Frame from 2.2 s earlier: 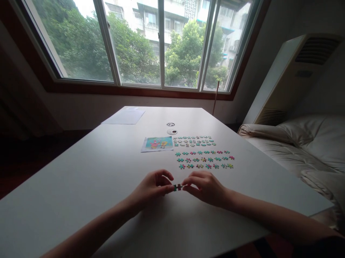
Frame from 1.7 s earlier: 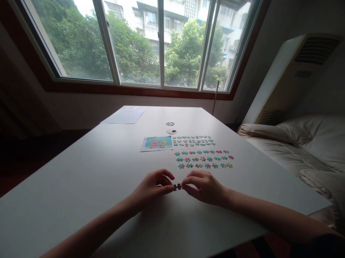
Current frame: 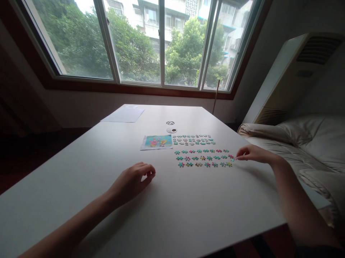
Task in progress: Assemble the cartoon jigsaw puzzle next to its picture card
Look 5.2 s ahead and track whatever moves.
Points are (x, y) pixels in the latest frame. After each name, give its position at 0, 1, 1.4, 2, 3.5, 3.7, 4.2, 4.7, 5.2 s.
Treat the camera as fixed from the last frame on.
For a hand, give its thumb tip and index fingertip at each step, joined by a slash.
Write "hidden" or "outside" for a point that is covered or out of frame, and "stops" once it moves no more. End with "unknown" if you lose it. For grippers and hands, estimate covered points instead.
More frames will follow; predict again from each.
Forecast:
cartoon picture card: (157, 143) (158, 143) (158, 142) (148, 156) (152, 172) (152, 172) (153, 172) (152, 171) (153, 169)
left hand: (152, 174)/(153, 177) (152, 163)/(154, 154) (152, 162)/(152, 152) (130, 189)/(139, 170) (134, 180)/(136, 159) (133, 180)/(136, 159) (133, 183)/(136, 159) (132, 187)/(135, 159) unknown
right hand: (236, 159)/(236, 160) (212, 157)/(211, 159) (197, 177)/(196, 179) (192, 189)/(188, 188) (182, 204)/(173, 182) (182, 203)/(174, 183) (182, 201)/(174, 182) (182, 201)/(174, 183) (186, 145)/(184, 144)

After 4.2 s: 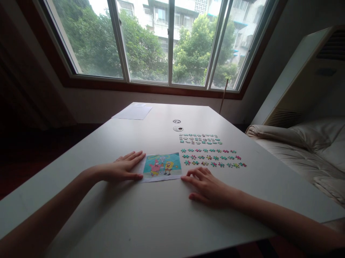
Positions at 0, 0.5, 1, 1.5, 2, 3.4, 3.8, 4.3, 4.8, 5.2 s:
pale green corner puzzle piece: (188, 142) (188, 142) (188, 142) (187, 141) (187, 147) (189, 179) (187, 180) (185, 183) (183, 188) (174, 182)
right hand: (189, 197)/(181, 178) (189, 197)/(181, 180) (193, 143)/(191, 143) (190, 142)/(190, 143) (190, 148)/(190, 147) (192, 182)/(192, 182) (192, 182)/(192, 182) (190, 184)/(189, 186) (187, 188)/(186, 189) (190, 185)/(188, 187)

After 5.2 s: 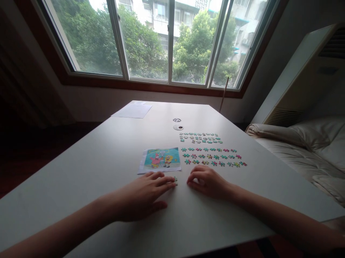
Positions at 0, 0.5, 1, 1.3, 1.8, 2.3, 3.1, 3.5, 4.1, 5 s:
pale green corner puzzle piece: (175, 181) (156, 188) (155, 190) stops
light green corner puzzle piece: (181, 134) (181, 134) (181, 134) (181, 134) (181, 134) (180, 133) (188, 171) (191, 186) (188, 186) (189, 187)
left hand: (163, 203)/(178, 186) (143, 209)/(158, 194) (147, 202)/(158, 199) (146, 203)/(156, 202) (142, 193)/(148, 197) (141, 192)/(145, 196) (143, 197)/(146, 202) (143, 196)/(147, 201) (144, 200)/(153, 200) (144, 200)/(153, 200)
right hand: (191, 184)/(189, 186) (190, 183)/(189, 185) (190, 184)/(189, 186) (190, 184)/(188, 185) (189, 139)/(188, 140) (179, 133)/(179, 131) (191, 171)/(189, 170) (193, 182)/(187, 179) (193, 182)/(190, 182) (194, 190)/(192, 185)

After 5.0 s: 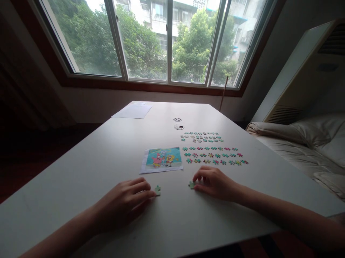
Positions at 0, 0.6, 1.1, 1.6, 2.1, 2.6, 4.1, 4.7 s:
turquoise corner puzzle piece: (196, 133) (196, 133) (196, 133) (196, 133) (196, 133) (196, 133) (191, 132) (185, 168)
left hand: (148, 199)/(156, 199) (149, 198)/(159, 198) (149, 198)/(158, 199) (150, 197)/(158, 198) (150, 196)/(158, 196) (147, 182)/(152, 168) (144, 179)/(148, 166) (144, 179)/(148, 166)
right hand: (197, 188)/(195, 184) (197, 188)/(195, 184) (198, 189)/(196, 185) (199, 189)/(197, 185) (199, 188)/(197, 185) (199, 187)/(196, 185) (190, 133)/(191, 133) (188, 166)/(185, 165)

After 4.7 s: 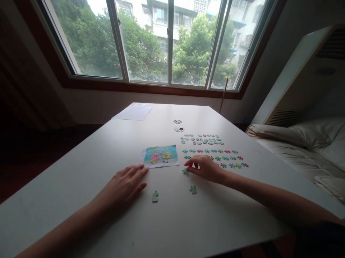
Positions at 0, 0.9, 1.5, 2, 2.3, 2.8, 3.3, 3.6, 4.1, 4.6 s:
teal corner puzzle piece: (216, 143) (216, 143) (216, 143) (216, 143) (216, 143) (216, 143) (217, 143) (212, 141) (159, 169) (155, 173)
left hand: (144, 182)/(148, 169) (148, 203)/(158, 203) (144, 158)/(144, 150) (143, 157)/(145, 149) (142, 157)/(145, 149) (142, 158)/(144, 150) (142, 157)/(144, 150) (142, 156)/(145, 148) (140, 159)/(142, 157) (148, 169)/(149, 171)
right hand: (188, 169)/(185, 168) (195, 190)/(194, 191) (195, 188)/(194, 191) (196, 187)/(194, 190) (198, 176)/(196, 179) (217, 143)/(215, 142) (217, 145)/(217, 145) (211, 142)/(212, 142) (159, 171)/(158, 168) (174, 167)/(172, 167)

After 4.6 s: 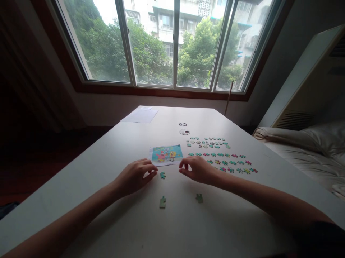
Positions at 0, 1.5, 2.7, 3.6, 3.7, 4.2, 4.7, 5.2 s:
light green corner puzzle piece: (199, 198) (199, 198) (188, 199) stops
left hand: (156, 172)/(157, 174) (160, 187)/(162, 188) (159, 204)/(159, 201) (155, 181)/(161, 175) (155, 181)/(161, 175) (155, 182)/(162, 174) (156, 182)/(162, 173) (155, 181)/(161, 170)
right hand: (181, 171)/(179, 170) (201, 195)/(199, 192) (191, 203)/(189, 198) (192, 203)/(190, 197) (191, 203)/(191, 197) (191, 203)/(190, 197) (192, 205)/(191, 196) (217, 137)/(216, 138)

